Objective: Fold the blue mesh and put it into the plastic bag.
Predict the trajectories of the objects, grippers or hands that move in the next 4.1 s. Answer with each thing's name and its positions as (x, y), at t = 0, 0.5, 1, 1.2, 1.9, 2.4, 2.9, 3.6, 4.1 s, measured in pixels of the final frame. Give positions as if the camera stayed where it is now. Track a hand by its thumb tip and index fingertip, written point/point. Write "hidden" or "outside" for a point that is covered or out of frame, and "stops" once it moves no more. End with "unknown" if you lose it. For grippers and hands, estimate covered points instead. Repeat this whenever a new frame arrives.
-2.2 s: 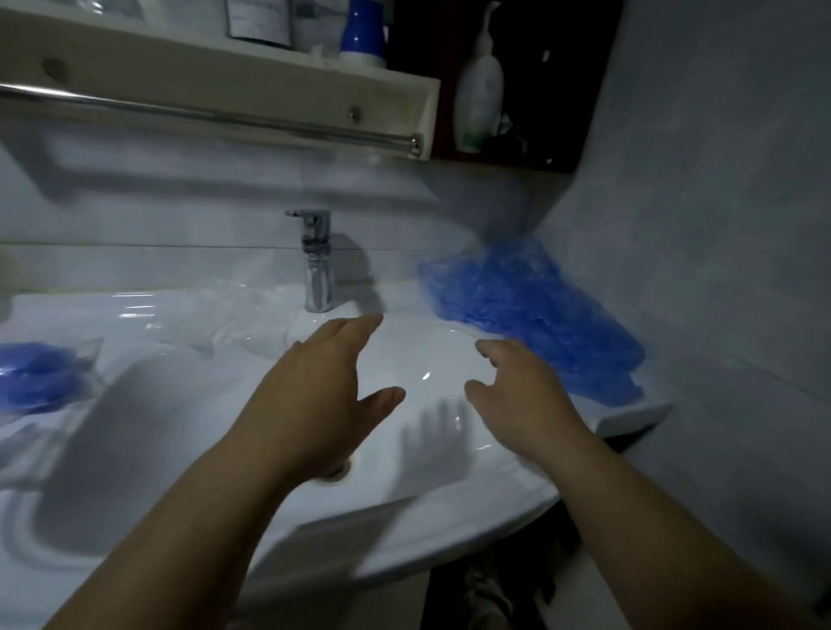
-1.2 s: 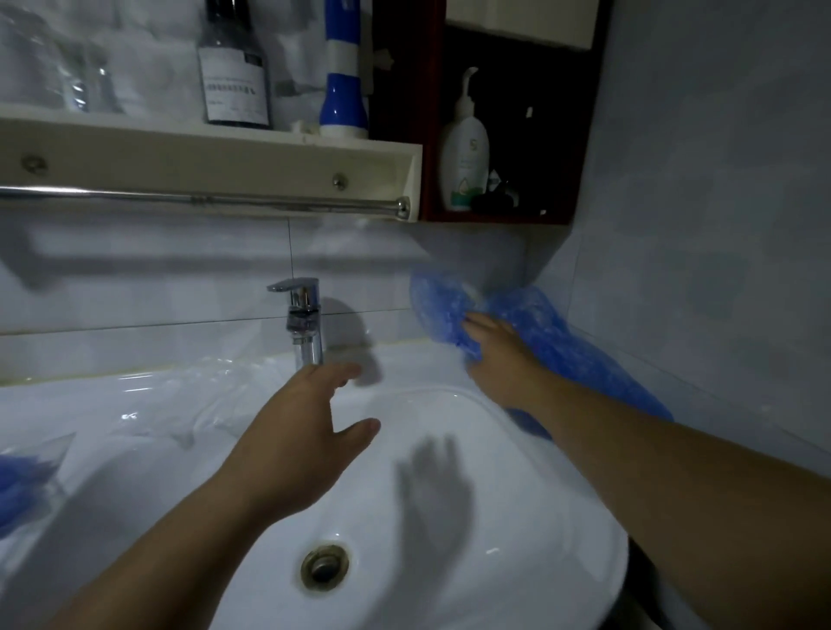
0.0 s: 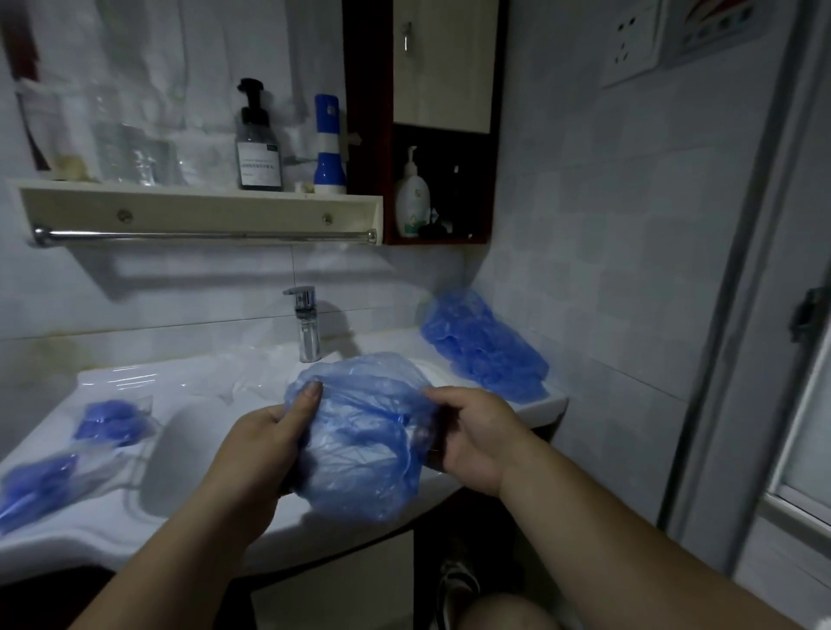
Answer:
blue plastic shoe cover: (362, 435) (375, 456) (354, 461) (341, 463) (338, 447) (341, 398) (342, 490) (341, 482) (356, 470)
left hand: (323, 378)/(336, 423) (322, 379)/(326, 379) (325, 347)/(341, 375) (289, 331)/(307, 363) (320, 347)/(314, 328) (311, 413)/(301, 384) (316, 531)/(316, 501) (305, 477)/(282, 447) (375, 476)/(357, 430)
right hand: (416, 397)/(402, 399) (433, 358)/(410, 376) (374, 455)/(366, 426) (369, 447)/(387, 462) (378, 422)/(373, 435) (392, 397)/(389, 386) (406, 500)/(375, 494) (403, 449)/(395, 448) (397, 444)/(389, 435)

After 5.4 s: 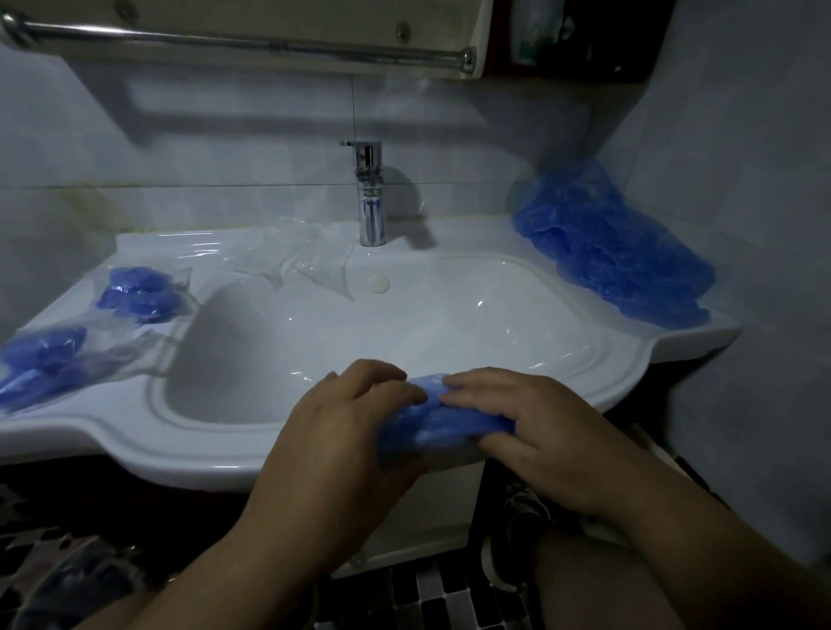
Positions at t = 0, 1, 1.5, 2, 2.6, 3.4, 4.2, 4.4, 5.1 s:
blue plastic shoe cover: (428, 418) (407, 407) (443, 402) (423, 413) (440, 409) (452, 413) (414, 417) (408, 418) (427, 418)
left hand: (436, 464)/(430, 405) (332, 371)/(315, 317) (483, 489)/(454, 407) (445, 430)/(392, 430) (429, 462)/(414, 423) (421, 423)/(409, 435) (359, 395)/(350, 380) (333, 398)/(347, 360) (431, 475)/(407, 369)
right hand: (477, 437)/(430, 388) (487, 365)/(480, 367) (496, 370)/(473, 341) (438, 440)/(435, 375) (469, 453)/(446, 367) (488, 434)/(474, 409) (466, 378)/(462, 389) (464, 380)/(460, 392) (453, 452)/(441, 377)

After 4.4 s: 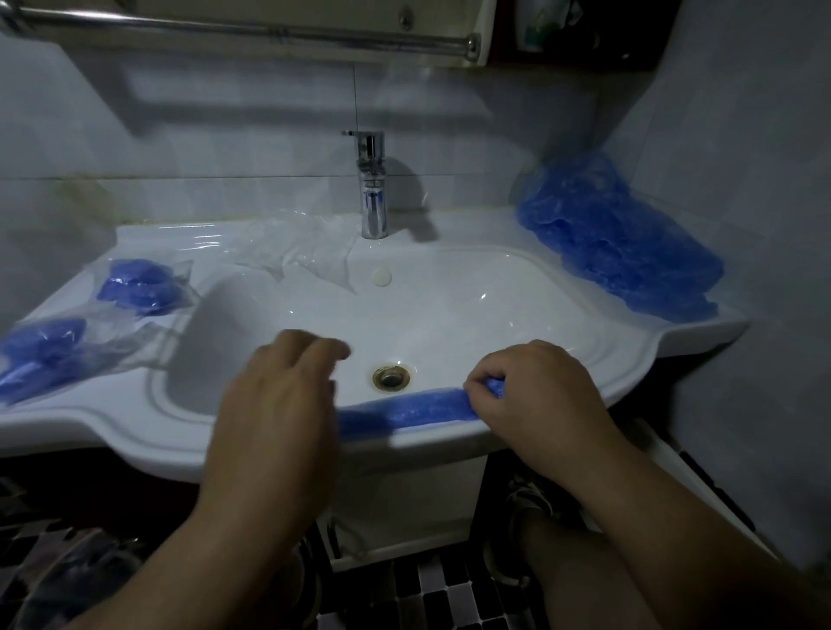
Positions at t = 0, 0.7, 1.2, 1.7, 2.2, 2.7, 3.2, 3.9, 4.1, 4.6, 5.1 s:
blue plastic shoe cover: (410, 412) (430, 412) (436, 409) (430, 402) (422, 424) (425, 410) (425, 417) (424, 400) (424, 401) (421, 395) (418, 405)
left hand: (334, 391)/(349, 353) (434, 469)/(409, 362) (433, 431)/(415, 358) (426, 394)/(421, 422) (423, 439)/(443, 434) (404, 448)/(448, 443) (425, 433)/(433, 412) (429, 421)/(432, 425) (425, 417)/(428, 430) (438, 426)/(424, 450) (422, 416)/(402, 419)
right hand: (468, 374)/(463, 385) (457, 446)/(444, 371) (492, 400)/(465, 383) (470, 372)/(442, 364) (420, 500)/(413, 462) (422, 458)/(427, 466) (424, 488)/(439, 455) (435, 427)/(458, 448) (426, 440)/(454, 437) (445, 421)/(449, 440) (429, 446)/(425, 427)

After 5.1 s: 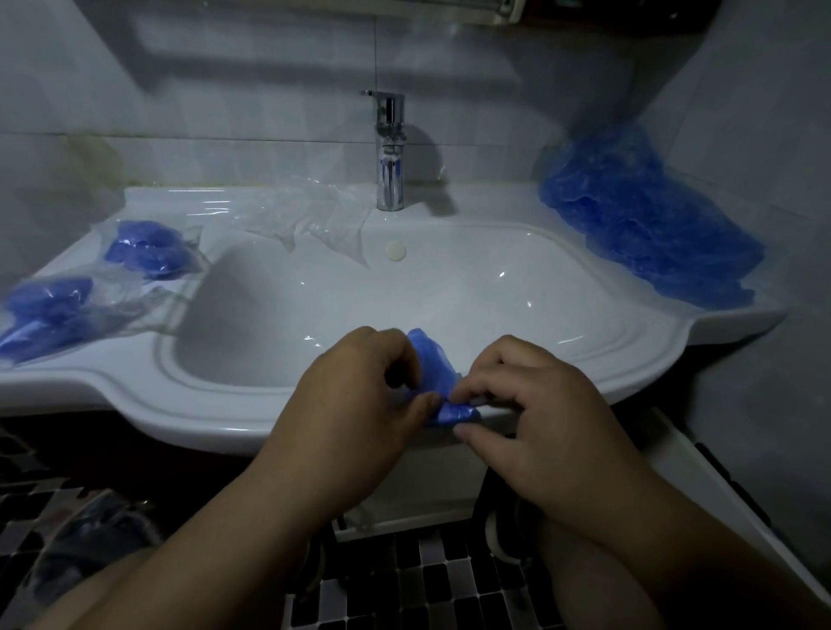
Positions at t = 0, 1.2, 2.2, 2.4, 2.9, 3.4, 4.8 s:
blue plastic shoe cover: (436, 382) (429, 381) (419, 397) (422, 392) (416, 389) (372, 318) (383, 279)
clear zip bag with blue covers: (68, 313) (68, 313) (68, 313) (68, 313) (68, 313) (68, 313) (373, 325)
left hand: (440, 394)/(420, 395) (430, 407)/(434, 400) (437, 427)/(426, 402) (416, 380)/(412, 399) (409, 361)/(399, 373) (309, 298)/(296, 277) (387, 308)/(416, 275)
right hand: (447, 425)/(443, 405) (438, 402)/(434, 402) (424, 402)/(427, 404) (429, 369)/(437, 403) (401, 402)/(401, 386) (371, 301)/(381, 316) (399, 288)/(386, 263)

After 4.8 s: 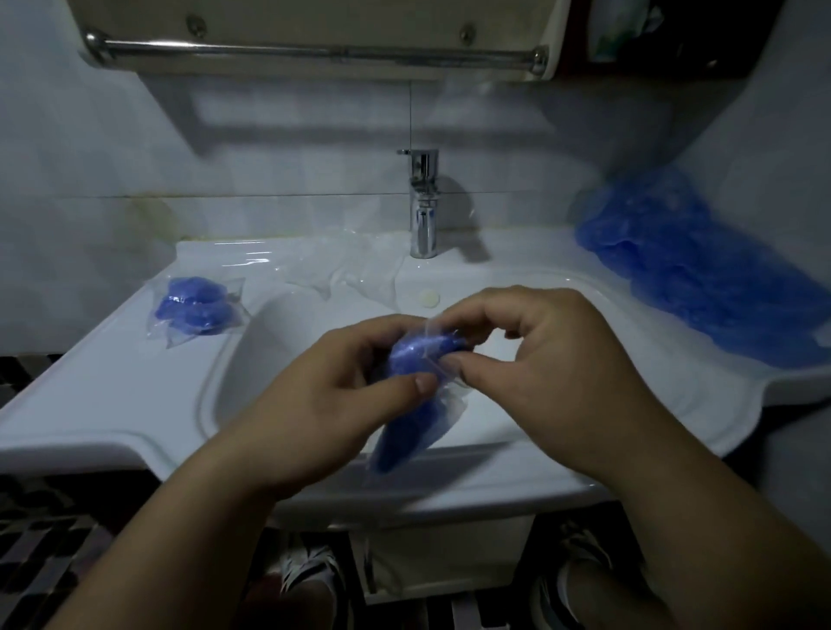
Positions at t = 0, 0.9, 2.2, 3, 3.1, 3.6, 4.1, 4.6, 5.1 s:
blue plastic shoe cover: (426, 352) (419, 327) (418, 369) (424, 363) (422, 365) (414, 392) (415, 399) (405, 368) (390, 363)
clear zip bag with blue covers: (415, 403) (420, 369) (419, 384) (442, 382) (441, 383) (433, 400) (432, 400) (414, 375) (406, 370)
left hand: (429, 382)/(459, 346) (442, 392)/(427, 310) (410, 323)/(433, 339) (401, 316)/(414, 321) (403, 320)/(414, 321) (429, 336)/(437, 337) (435, 339)/(442, 340) (387, 311)/(390, 315) (367, 306)/(371, 311)
right hand: (441, 360)/(429, 338) (474, 323)/(480, 337) (466, 356)/(456, 361) (479, 326)/(488, 323) (478, 327)/(484, 325) (437, 334)/(437, 318) (440, 335)/(444, 347) (481, 326)/(481, 335) (492, 328)/(489, 331)

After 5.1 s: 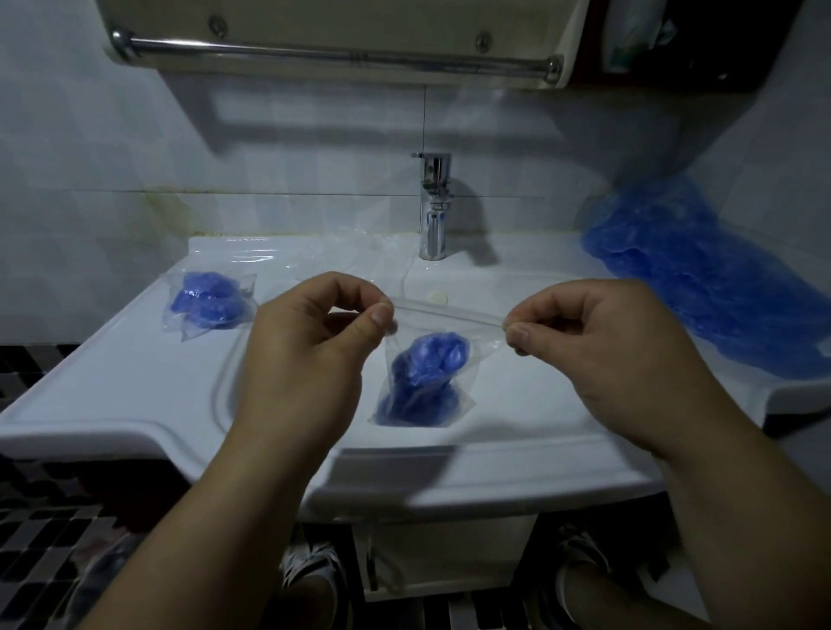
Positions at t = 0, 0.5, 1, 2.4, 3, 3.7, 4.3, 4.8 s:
blue plastic shoe cover: (435, 356) (401, 334) (187, 309) hidden hidden (217, 301) stops
clear zip bag with blue covers: (432, 366) (400, 350) (179, 334) (207, 324) stops
blue plastic shoe cover: hidden hidden hidden (702, 275) (709, 191) (571, 358) (564, 329) (577, 310)
left hand: (386, 304)/(391, 309) (428, 382)/(408, 333) (212, 308)/(178, 334) (594, 294)/(572, 248) (580, 260)/(559, 232) (475, 334)/(480, 335) (499, 336)/(473, 330) (521, 434)/(496, 307)
right hand: (506, 330)/(504, 333) (492, 312)/(482, 294) (457, 323)/(458, 277) (702, 291)/(703, 294) (739, 215)/(744, 211) (640, 377)/(594, 322) (630, 351)/(616, 330) (666, 353)/(654, 317)

